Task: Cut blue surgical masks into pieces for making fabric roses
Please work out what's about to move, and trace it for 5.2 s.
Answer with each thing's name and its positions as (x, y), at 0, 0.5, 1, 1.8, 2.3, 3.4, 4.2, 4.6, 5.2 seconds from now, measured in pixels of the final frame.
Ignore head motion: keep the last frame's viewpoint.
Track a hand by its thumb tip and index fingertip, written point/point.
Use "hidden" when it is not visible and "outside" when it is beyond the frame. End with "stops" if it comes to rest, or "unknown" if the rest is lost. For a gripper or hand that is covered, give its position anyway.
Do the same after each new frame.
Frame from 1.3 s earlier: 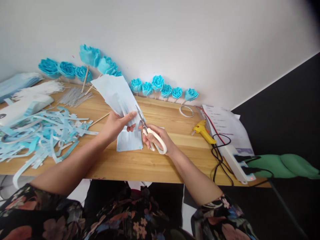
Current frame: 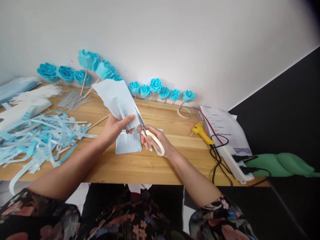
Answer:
pleated blue and white surgical mask: (118, 101) (122, 104) (122, 104) (122, 104) (124, 108) (125, 109) (125, 113) (128, 116) (128, 116)
left hand: (137, 116)/(133, 122) (140, 119)/(134, 125) (140, 119)/(135, 124) (140, 119)/(135, 125) (136, 116)/(134, 114) (138, 117)/(136, 114) (136, 114)/(132, 111) stops
right hand: (144, 137)/(137, 131) (145, 137)/(145, 115) (144, 136)/(145, 115) (142, 136)/(146, 115) (143, 137)/(143, 116) (144, 134)/(146, 114) (142, 139)/(142, 116) (144, 136)/(144, 115) (143, 135)/(146, 115)

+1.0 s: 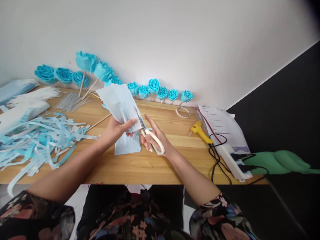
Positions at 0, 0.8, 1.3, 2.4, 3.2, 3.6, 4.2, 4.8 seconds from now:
pleated blue and white surgical mask: (121, 105) (121, 105) (123, 109) (124, 110) (124, 114) (126, 117) stops
left hand: (139, 120)/(134, 125) (139, 119)/(134, 126) (135, 116)/(133, 115) (137, 118)/(134, 115) (134, 114)/(131, 112) (136, 118)/(133, 113) (135, 117)/(133, 112) (134, 115)/(131, 112)

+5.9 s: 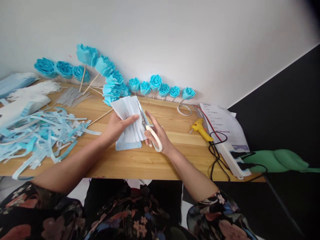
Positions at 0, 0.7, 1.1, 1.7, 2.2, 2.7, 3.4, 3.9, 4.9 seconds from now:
pleated blue and white surgical mask: (130, 118) (130, 118) (130, 119) (132, 123) (132, 123) (132, 124) (131, 127) (133, 127) (134, 129)
left hand: (140, 115)/(136, 109) (140, 115)/(135, 110) (133, 109)/(131, 108) (137, 114)/(134, 112) (136, 115)/(134, 112) (138, 114)/(136, 115) (139, 115)/(136, 118) (139, 114)/(137, 117) (141, 117)/(139, 119)

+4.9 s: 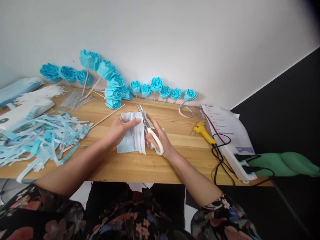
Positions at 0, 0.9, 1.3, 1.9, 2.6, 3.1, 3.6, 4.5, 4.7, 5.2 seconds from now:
white-handled scissors: (149, 131) (185, 127) (243, 148) hidden (181, 130) (199, 130) stops
pleated blue and white surgical mask: (135, 131) (133, 126) (133, 126) (133, 126) (133, 126) (133, 126) (144, 118) (163, 113) (164, 113) (156, 112)
thin blue mask edge strip: hidden (149, 125) (144, 109) (137, 88) (22, 93) hidden hidden hidden hidden hidden
wooden skewer: (107, 117) (107, 117) (107, 117) (107, 117) (107, 117) (107, 117) (107, 117) (119, 111) (108, 111) (108, 111)
left hand: (142, 120)/(140, 122) (130, 109)/(121, 97) (153, 130)/(155, 119) (137, 71)/(136, 73) (25, 81)/(29, 86) (76, 126)/(77, 116) unknown
right hand: (143, 133)/(145, 114) (166, 116)/(154, 112) (175, 108)/(155, 111) (183, 126)/(151, 125) (176, 126)/(175, 118) (162, 123)/(160, 114) (152, 116)/(151, 115) (168, 113)/(166, 108) (167, 113)/(166, 108) (162, 118)/(159, 104)

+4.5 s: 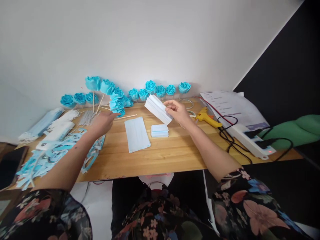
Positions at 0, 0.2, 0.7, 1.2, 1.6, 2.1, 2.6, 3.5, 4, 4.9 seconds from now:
pleated blue and white surgical mask: (158, 109) (159, 109) (151, 110) (150, 113) (148, 116) (146, 112) (144, 114) (150, 118) (153, 121) (156, 121)
wooden skewer: (123, 117) (116, 118) stops
left hand: (111, 120)/(118, 116) (117, 118)/(123, 112) (148, 110)/(146, 111) (144, 113)/(143, 113) (143, 112)/(143, 115) (137, 109)/(137, 111) (135, 108)/(135, 109) (139, 112)/(140, 115) unknown
right hand: (165, 109)/(163, 105) (164, 110)/(163, 105) (159, 114)/(156, 103) (163, 107)/(160, 112) (161, 109)/(159, 115) (160, 110)/(159, 116) (156, 114)/(160, 121) (159, 111)/(162, 119) (161, 110)/(165, 119) (162, 109)/(168, 119)

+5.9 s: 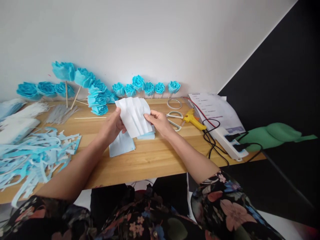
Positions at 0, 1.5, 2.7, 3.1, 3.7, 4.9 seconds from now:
pleated blue and white surgical mask: (134, 116) (138, 115) (139, 118) (137, 131) (144, 118) (142, 120)
left hand: (123, 108)/(128, 115) (128, 114)/(124, 104) unknown
right hand: (143, 115)/(146, 120) (151, 107)/(149, 100) (143, 115)/(145, 116) (140, 124)/(137, 105) (153, 106)/(152, 110) (151, 109)/(151, 113)

